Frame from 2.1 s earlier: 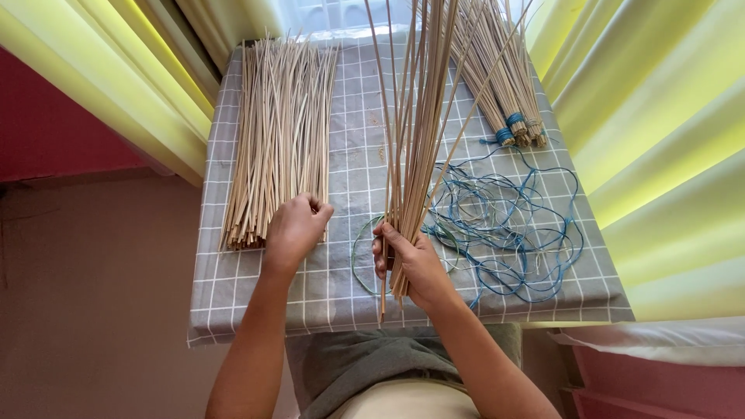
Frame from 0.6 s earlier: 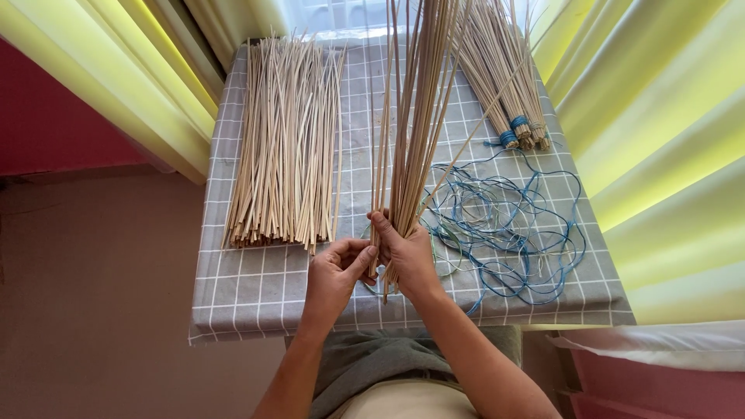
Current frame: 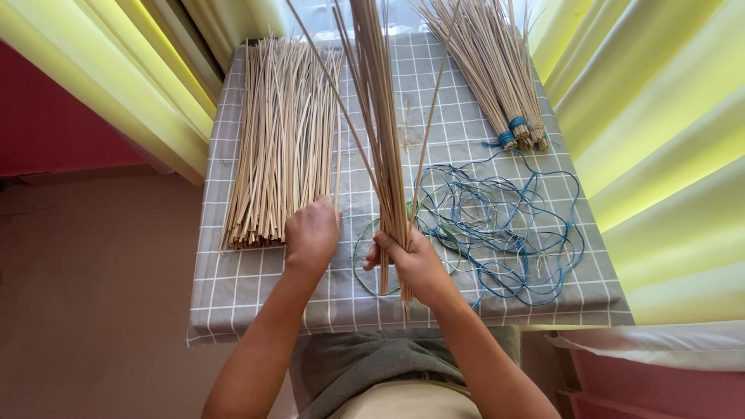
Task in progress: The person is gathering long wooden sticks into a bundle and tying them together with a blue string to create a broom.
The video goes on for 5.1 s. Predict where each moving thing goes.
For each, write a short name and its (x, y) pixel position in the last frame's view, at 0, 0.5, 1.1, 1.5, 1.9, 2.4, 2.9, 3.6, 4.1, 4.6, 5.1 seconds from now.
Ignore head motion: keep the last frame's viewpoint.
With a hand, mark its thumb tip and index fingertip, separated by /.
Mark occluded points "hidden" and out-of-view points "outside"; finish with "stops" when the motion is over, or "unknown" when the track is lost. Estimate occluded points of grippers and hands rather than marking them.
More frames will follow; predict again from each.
bundle of long wooden sticks: (385, 145) (401, 146) (411, 145) (410, 145) (411, 142) (389, 145) (403, 146) (403, 148) (417, 147) (400, 150) (403, 149)
left hand: (338, 217)/(326, 220) (336, 208)/(334, 217) (310, 204)/(304, 209) (294, 190)/(280, 192) (287, 186)/(280, 191) (369, 208)/(368, 212) (317, 203)/(312, 203) (318, 198)/(305, 202) (326, 190)/(326, 193) (373, 210)/(375, 210) (315, 199)/(302, 191)
right hand: (378, 233)/(374, 239) (397, 215)/(385, 233) (391, 218)/(387, 232) (388, 224)/(385, 238) (388, 223)/(383, 237) (373, 229)/(371, 242) (383, 228)/(378, 240) (382, 232)/(379, 244) (385, 224)/(380, 234) (375, 231)/(374, 246) (377, 232)/(371, 241)

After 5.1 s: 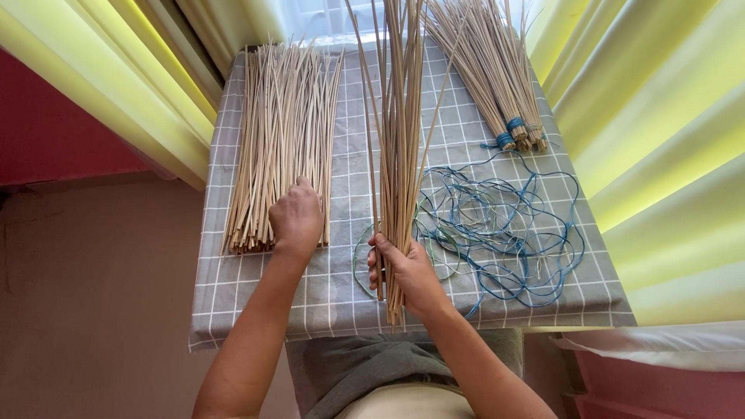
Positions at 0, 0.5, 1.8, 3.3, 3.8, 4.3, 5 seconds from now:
bundle of long wooden sticks: (400, 151) (401, 151) (416, 153) (407, 154) (424, 157) (403, 151) (415, 151)
left hand: (314, 202)/(301, 195) (315, 199)/(307, 200) (338, 224)/(341, 227) (311, 241)/(307, 250) (314, 245)/(321, 251) (360, 261)/(372, 265) (329, 197)/(316, 196)
right hand: (375, 234)/(370, 244) (376, 235)/(371, 245) (386, 226)/(375, 233) (378, 235)/(374, 241) (388, 225)/(378, 230) (369, 230)/(366, 236) (383, 230)/(383, 236)

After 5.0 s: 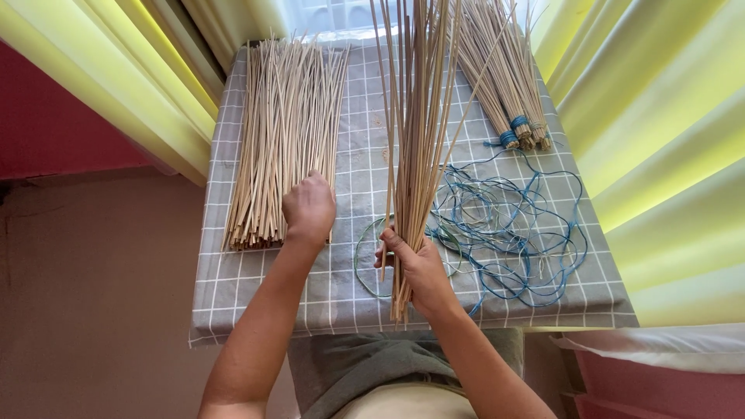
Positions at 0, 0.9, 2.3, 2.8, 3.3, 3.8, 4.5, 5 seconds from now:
bundle of long wooden sticks: (418, 149) (418, 149) (422, 116) (315, 52) (343, 61) (368, 77) (346, 76) (349, 76)
left hand: (330, 195)/(317, 194) (311, 179)/(309, 184) (327, 171)/(331, 176) (354, 35)/(338, 77) (385, 69)/(373, 99) (404, 123)/(393, 123) (383, 112)/(377, 131) (386, 104)/(379, 119)
right hand: (385, 229)/(385, 235) (385, 229)/(384, 235) (397, 186)/(391, 198) (331, 170)/(341, 167) (370, 178)/(362, 178) (364, 197)/(378, 183) (360, 199)/(368, 180) (355, 189)/(362, 178)

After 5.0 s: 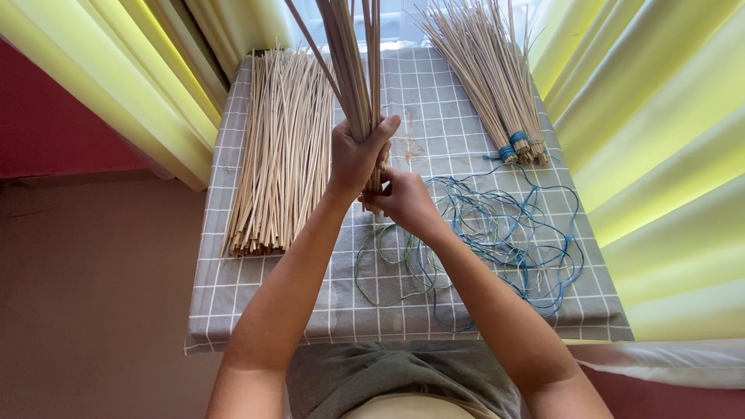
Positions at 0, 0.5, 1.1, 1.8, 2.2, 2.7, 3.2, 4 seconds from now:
left hand: (394, 116)/(387, 130) (399, 127)/(391, 143) (403, 133)/(391, 144) (409, 138)/(393, 155) (402, 129)/(391, 151) (402, 144)/(389, 165) (388, 133)/(383, 156) (390, 134)/(382, 161)
right hand: (360, 197)/(367, 187) (357, 204)/(365, 189) (370, 204)/(381, 185) (369, 201)/(387, 206) (365, 200)/(379, 201) (369, 205)/(381, 200) (368, 204)/(377, 197) (371, 206)/(379, 192)

